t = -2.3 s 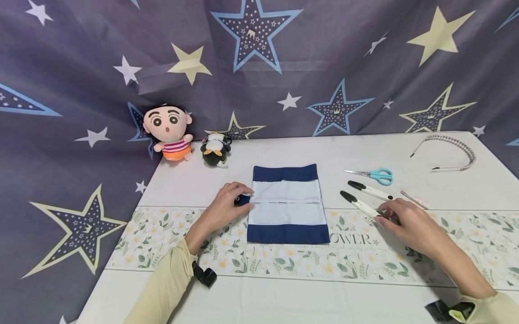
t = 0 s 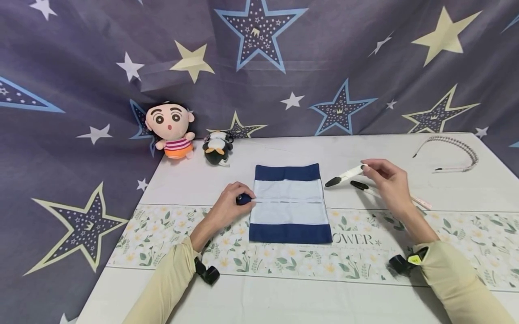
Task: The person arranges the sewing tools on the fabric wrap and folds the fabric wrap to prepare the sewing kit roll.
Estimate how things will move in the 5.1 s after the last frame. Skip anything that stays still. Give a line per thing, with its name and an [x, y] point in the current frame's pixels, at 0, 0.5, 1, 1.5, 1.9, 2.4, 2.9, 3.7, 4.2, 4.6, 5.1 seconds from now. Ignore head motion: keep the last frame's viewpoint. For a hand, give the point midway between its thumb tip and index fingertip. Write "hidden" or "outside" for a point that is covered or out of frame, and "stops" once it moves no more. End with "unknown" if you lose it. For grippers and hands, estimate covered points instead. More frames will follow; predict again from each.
white thread snips with black cap: [345, 176] [327, 175] [309, 177] [299, 180] [296, 180] [291, 182] [289, 186] [285, 193] [284, 198] [284, 201] [284, 204]
right hand: [356, 165] [338, 161] [317, 162] [304, 162] [298, 162] [292, 164] [288, 167] [282, 172] [280, 176] [279, 179] [277, 183]

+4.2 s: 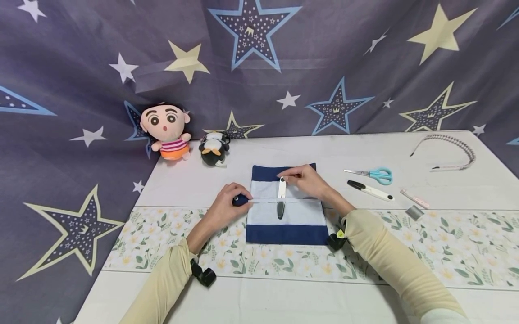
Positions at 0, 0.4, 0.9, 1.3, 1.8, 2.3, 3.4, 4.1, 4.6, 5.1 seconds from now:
right hand: [277, 177] [275, 179] [274, 184] [274, 185] [292, 181] [342, 178] [381, 197] [383, 197] [384, 186] [380, 179]

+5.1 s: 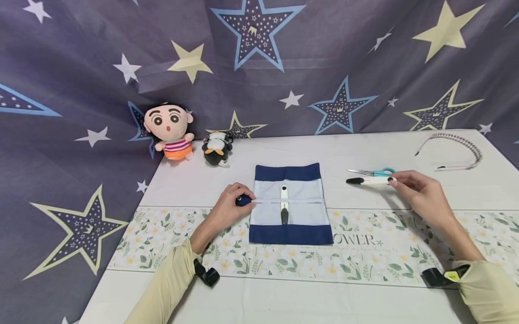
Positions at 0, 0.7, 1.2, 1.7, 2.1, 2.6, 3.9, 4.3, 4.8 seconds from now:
white thread snips with black cap: [370, 181] [362, 176] [343, 173] [318, 175] [303, 175] [290, 177] [280, 179] [277, 183] [277, 187]
left hand: [251, 201] [251, 201] [254, 202] [261, 202] [264, 202] stops
right hand: [385, 179] [375, 168] [354, 163] [327, 163] [310, 162] [295, 161] [278, 160] [274, 165] [272, 168]

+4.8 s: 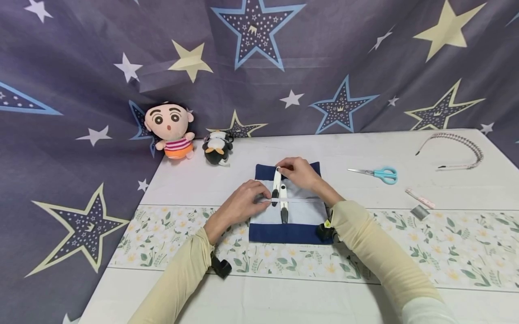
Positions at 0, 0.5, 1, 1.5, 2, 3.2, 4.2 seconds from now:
white thread snips with black cap: [277, 186] [276, 189] [275, 194] [275, 197] [275, 200] stops
left hand: [266, 200] [265, 201] [265, 200] [265, 201] [265, 200] [265, 200] [250, 199]
right hand: [272, 168] [271, 171] [269, 175] [269, 178] [268, 182] [267, 186] [334, 167]

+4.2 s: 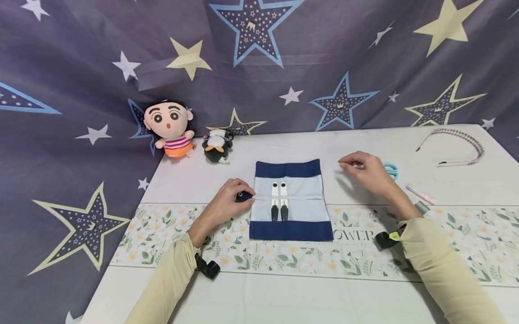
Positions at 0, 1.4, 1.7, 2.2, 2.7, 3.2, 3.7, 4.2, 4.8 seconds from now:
scissors with turquoise handles: [377, 169] [376, 170] [375, 170] [372, 169] [370, 167] [362, 164] [347, 163] [329, 169] [315, 176]
right hand: [334, 164] [386, 168] [386, 168] [384, 164] [384, 161] [374, 156] [358, 154] [338, 156] [320, 160]

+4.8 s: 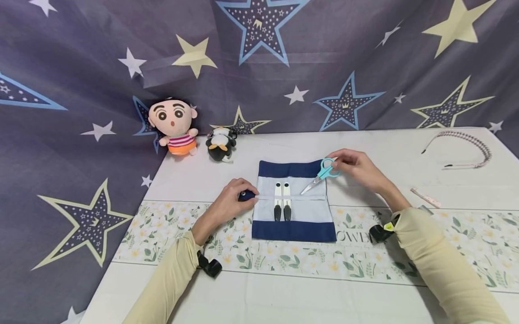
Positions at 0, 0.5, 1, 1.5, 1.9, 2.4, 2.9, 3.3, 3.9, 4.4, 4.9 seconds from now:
scissors with turquoise handles: [319, 176] [313, 178] [307, 181] [305, 183] [302, 186] [300, 191] [299, 195] stops
right hand: [324, 161] [314, 160] [305, 162] [300, 164] [296, 168] [293, 172] [290, 177] [289, 179] [292, 177] [319, 170] [377, 167]

